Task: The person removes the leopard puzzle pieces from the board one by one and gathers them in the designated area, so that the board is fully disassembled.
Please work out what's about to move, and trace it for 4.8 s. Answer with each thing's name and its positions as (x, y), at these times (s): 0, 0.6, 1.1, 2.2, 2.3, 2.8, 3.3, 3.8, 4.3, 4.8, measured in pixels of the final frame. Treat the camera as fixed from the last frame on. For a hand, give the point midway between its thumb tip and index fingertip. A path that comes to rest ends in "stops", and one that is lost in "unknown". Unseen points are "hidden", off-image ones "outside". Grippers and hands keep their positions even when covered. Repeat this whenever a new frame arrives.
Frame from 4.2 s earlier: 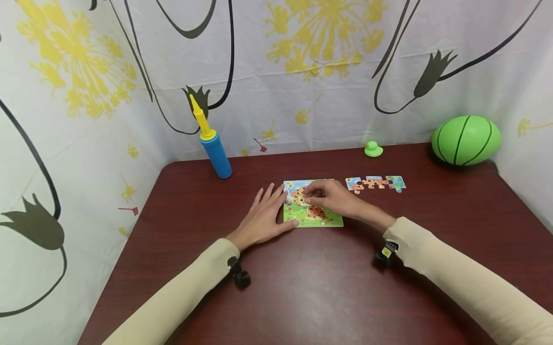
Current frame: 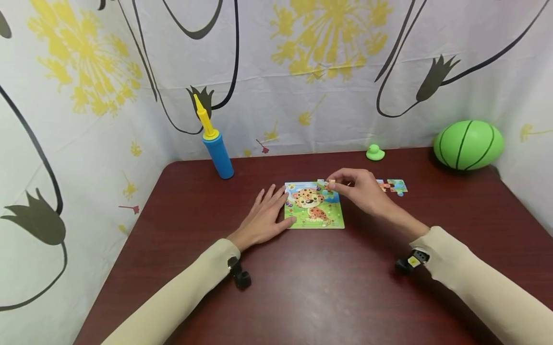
puzzle piece with butterfly and leopard cheek: (326, 186) (346, 184) (357, 185) (361, 196) (361, 197) (364, 197) (362, 199) stops
right hand: (333, 184) (353, 182) (366, 182) (370, 193) (370, 194) (371, 194) (369, 195) stops

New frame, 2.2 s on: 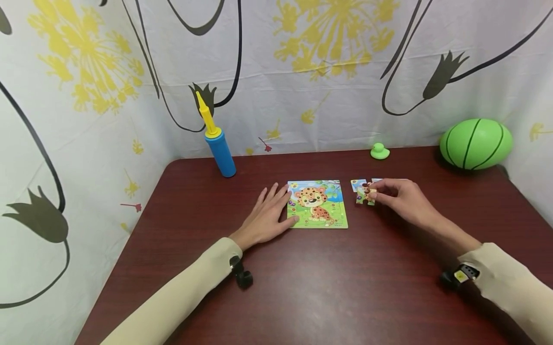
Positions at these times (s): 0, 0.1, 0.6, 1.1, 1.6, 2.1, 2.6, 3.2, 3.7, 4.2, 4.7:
right hand: (374, 193) (375, 194) (376, 193) (373, 195) (374, 198) (373, 198) (373, 197) (372, 197) (370, 196) (358, 195) (336, 197)

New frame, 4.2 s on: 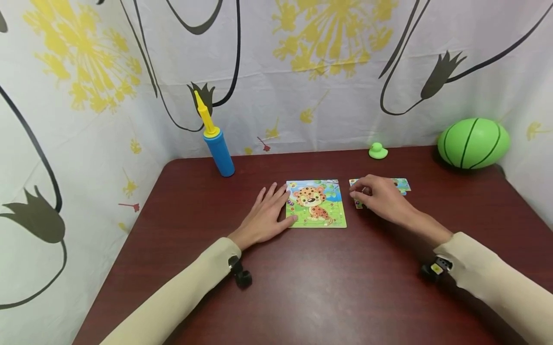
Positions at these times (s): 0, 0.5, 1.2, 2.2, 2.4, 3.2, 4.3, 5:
right hand: (356, 195) (335, 196) (321, 198) (322, 201) (323, 202) (324, 203) (326, 193) (330, 192)

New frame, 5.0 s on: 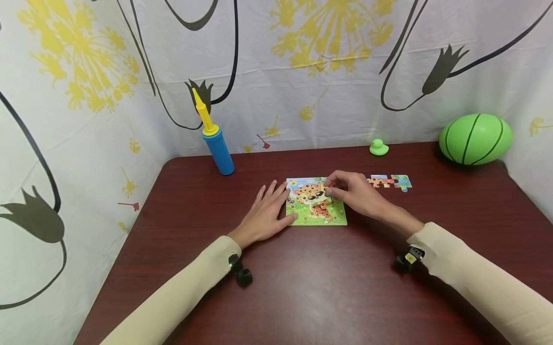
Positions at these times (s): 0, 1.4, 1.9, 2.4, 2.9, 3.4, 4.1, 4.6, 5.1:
puzzle piece with leopard nose and mouth: (318, 194) (354, 188) (367, 184) (381, 186) (387, 191) (388, 195) stops
right hand: (330, 190) (364, 183) (380, 181) (393, 180) (399, 186) (400, 189) (396, 189) stops

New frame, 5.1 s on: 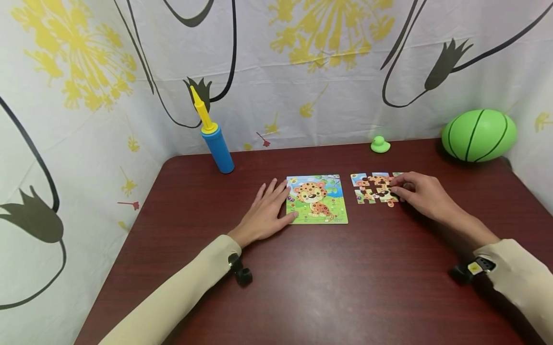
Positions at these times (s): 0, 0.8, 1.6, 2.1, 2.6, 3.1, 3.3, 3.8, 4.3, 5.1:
right hand: (397, 187) (393, 183) (363, 190) (347, 194) (340, 199) (337, 199) (337, 199) (337, 199) (338, 198) (340, 190)

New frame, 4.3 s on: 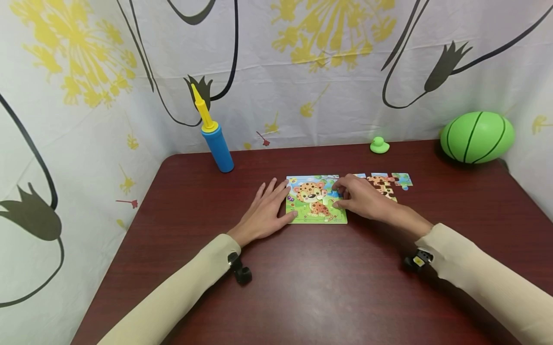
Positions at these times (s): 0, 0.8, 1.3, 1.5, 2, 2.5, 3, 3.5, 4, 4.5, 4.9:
puzzle piece with blue pond and grass: (333, 196) (332, 196) (332, 195) (332, 196) (333, 196) (333, 194) (341, 193) (352, 190) (368, 187) (379, 187) (390, 188)
right hand: (337, 198) (339, 190) (340, 196) (340, 196) (340, 196) (342, 195) (350, 192) (361, 188) (375, 185) (389, 183) (400, 181)

